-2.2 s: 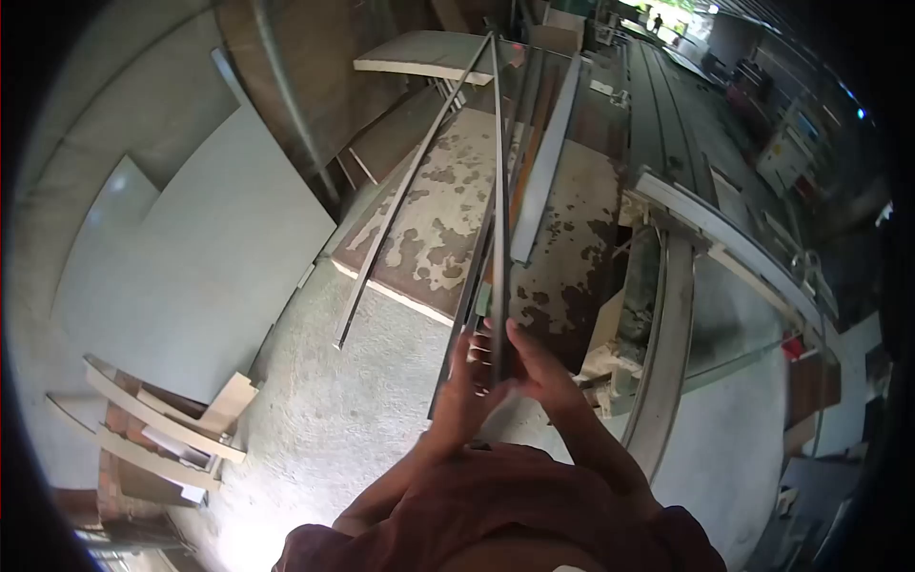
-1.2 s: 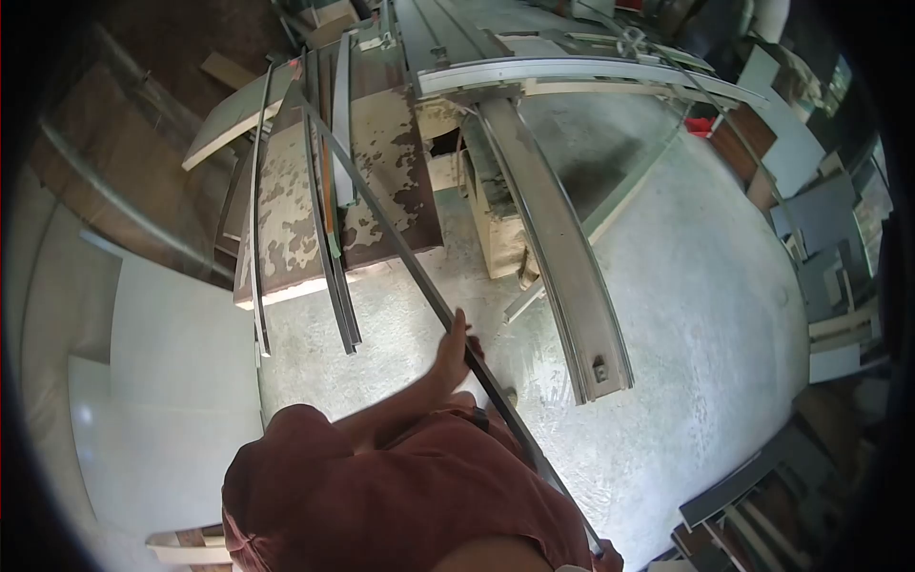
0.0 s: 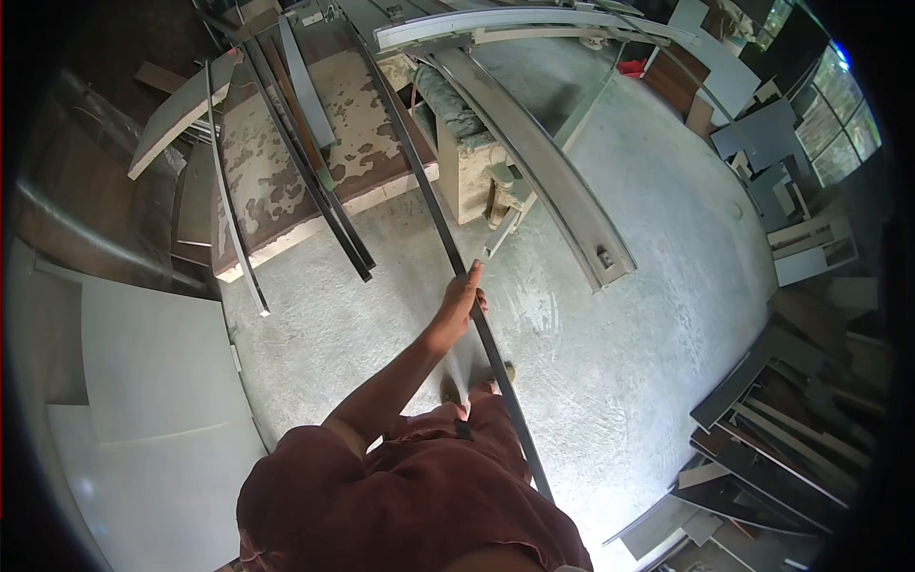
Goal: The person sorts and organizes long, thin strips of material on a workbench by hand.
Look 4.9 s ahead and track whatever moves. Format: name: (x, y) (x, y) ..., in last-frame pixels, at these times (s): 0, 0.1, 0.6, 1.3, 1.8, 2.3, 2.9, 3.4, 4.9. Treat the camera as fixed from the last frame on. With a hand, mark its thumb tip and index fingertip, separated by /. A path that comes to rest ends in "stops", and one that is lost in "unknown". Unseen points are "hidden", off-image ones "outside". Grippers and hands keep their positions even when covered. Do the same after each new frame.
long thin dark strip: (443, 229) (443, 224) (439, 189) (424, 110) (424, 56) (404, 42) (365, 24) (355, 15) (351, 14)
left hand: (478, 262)/(481, 281) (473, 252)/(476, 272) (454, 174)/(455, 193) (478, 166)/(448, 156) (474, 136)/(449, 132) (475, 139)/(451, 128) (415, 99)/(396, 94) (392, 71)/(382, 74) (357, 51)/(352, 60)
right hand: (545, 540)/(553, 528) (545, 534)/(553, 522) (529, 493)/(536, 476) (538, 316)/(533, 318) (522, 185)/(515, 204) (468, 123)/(459, 140) (405, 77)/(397, 92) (386, 61)/(384, 72) (355, 49)/(357, 53)

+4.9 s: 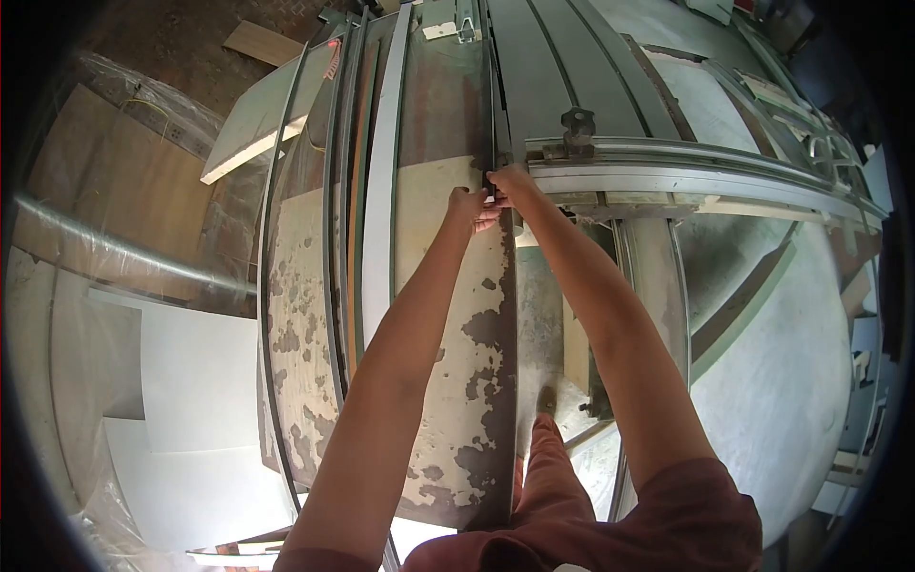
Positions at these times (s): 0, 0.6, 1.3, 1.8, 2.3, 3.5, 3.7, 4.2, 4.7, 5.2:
long thin dark strip: (488, 83) (484, 75) (481, 58) (487, 33) (488, 59) (360, 274) (351, 290) (348, 321) stops
long thin dark strip with pale edge: (265, 236) (265, 236) (265, 236) (265, 236) (265, 236) (265, 236) (265, 236) (236, 385) (256, 521) outside
left hand: (485, 188)/(475, 192) (486, 159)/(487, 168) (479, 114)/(482, 118) (493, 78)/(493, 85) (502, 82)/(508, 118) (380, 497)/(395, 492) (373, 497)/(388, 485) (297, 508)/(288, 500) outside/(292, 557) (412, 561)/(437, 526)
right hand: (483, 172)/(488, 180) (484, 144)/(489, 152) (481, 100)/(485, 109) (488, 61)/(488, 67) (482, 187)/(486, 201) outside/(395, 559) (380, 569)/(389, 555) outside/(392, 570) outside/(363, 570) outside

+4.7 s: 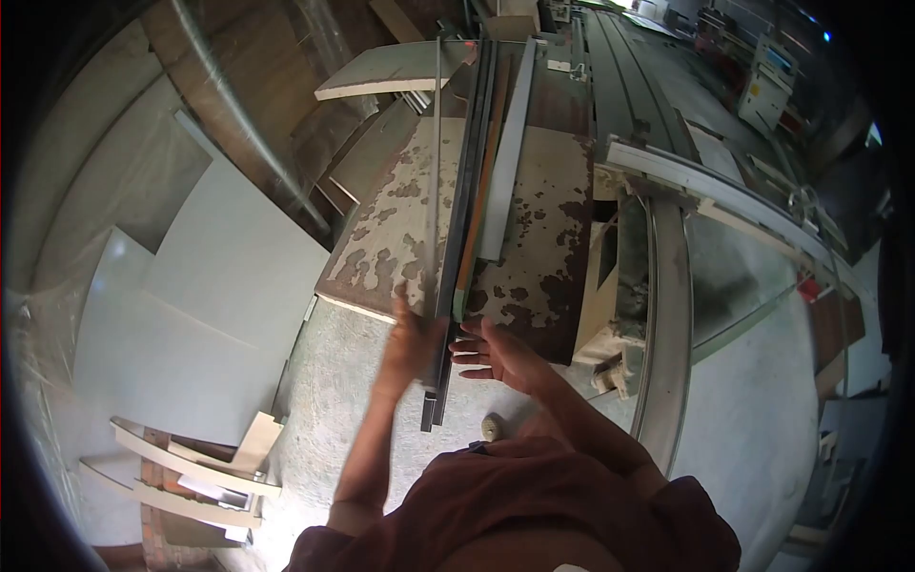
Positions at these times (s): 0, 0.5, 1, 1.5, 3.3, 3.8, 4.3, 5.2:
long thin dark strip with pale edge: (435, 193) (548, 288) (518, 385) hidden (573, 387) (576, 398) (583, 382) (597, 276)
left hand: (444, 323)/(400, 282) (521, 319)/(526, 322) (519, 431)/(543, 436) unknown
right hand: (488, 315)/(461, 330) (579, 515)/(575, 506) outside unknown

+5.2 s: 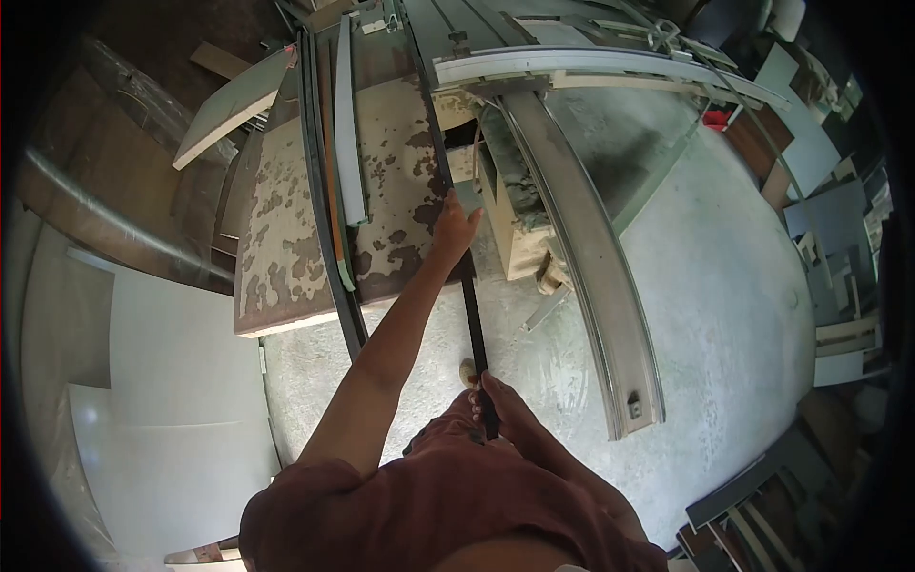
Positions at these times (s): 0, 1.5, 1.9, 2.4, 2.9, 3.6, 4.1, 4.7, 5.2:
long thin dark strip with pale edge: (446, 179) (402, 91) (411, 86) (420, 73) (424, 69) (420, 58) (420, 47) stops
left hand: (480, 210)/(447, 191) (455, 147)/(431, 134) (457, 136)/(434, 122) (461, 124)/(440, 111) (456, 111)/(435, 99) (450, 148)/(425, 137) (444, 138)/(420, 137) (443, 131)/(418, 127) (446, 134)/(422, 123)
right hand: (486, 373)/(470, 382) (457, 257)/(446, 274) (465, 237)/(453, 255) (471, 213)/(459, 225) (470, 190)/(452, 198) (449, 144)/(436, 152) (440, 123)/(432, 133) (437, 112)/(429, 122) (442, 120)/(432, 128)

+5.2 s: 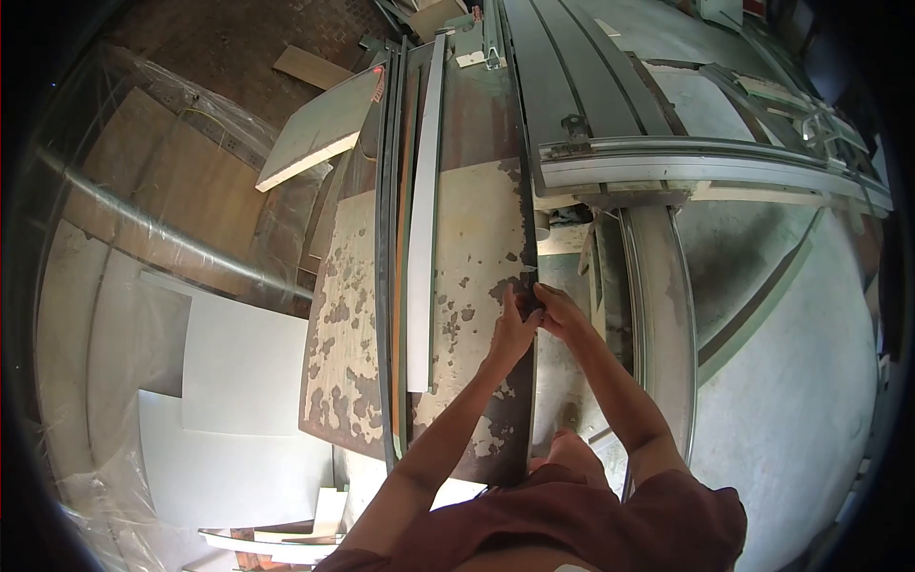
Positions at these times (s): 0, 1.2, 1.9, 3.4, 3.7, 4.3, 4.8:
long thin dark strip with pale edge: (523, 146) (512, 92) (513, 95) (506, 68) (501, 31) (496, 185) (449, 327)
left hand: (536, 312)/(510, 284) (527, 213)/(512, 205) (526, 173)/(513, 176) (475, 162)/(485, 178) (447, 176)/(467, 188) (507, 265)/(516, 288) (464, 423)/(480, 428)
right hand: (536, 283)/(522, 288) (521, 187)/(511, 198) (520, 163)/(512, 174) (511, 116)/(508, 124) (501, 74)/(506, 86) (464, 441)/(474, 437) (422, 564)/(430, 557)

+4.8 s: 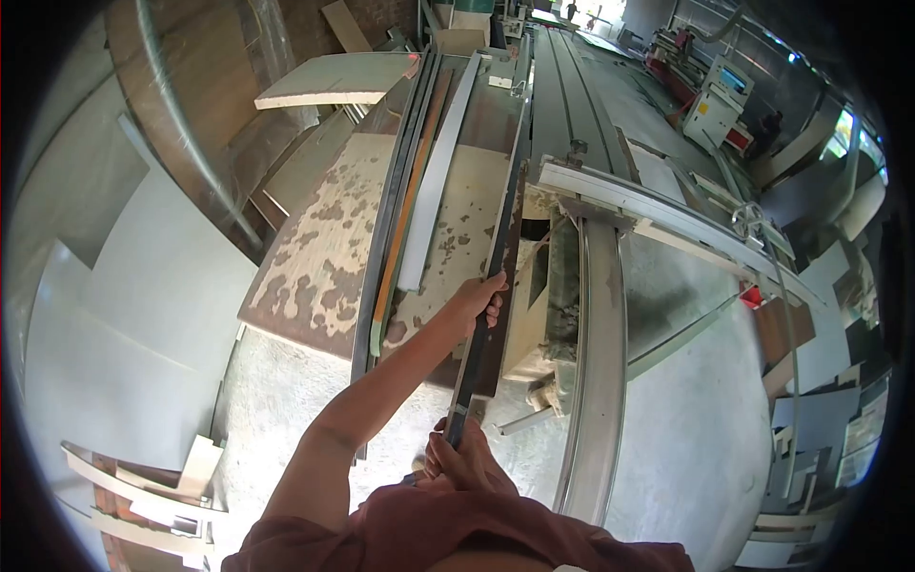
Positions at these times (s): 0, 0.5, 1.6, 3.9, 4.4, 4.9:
long thin dark strip with pale edge: (508, 200) (512, 242) (398, 394) (390, 272) stops
left hand: (503, 272)/(506, 288) (502, 359)/(505, 369) (386, 506)/(409, 506) unknown
right hand: (430, 435)/(437, 429) (421, 521)/(425, 513) outside unknown

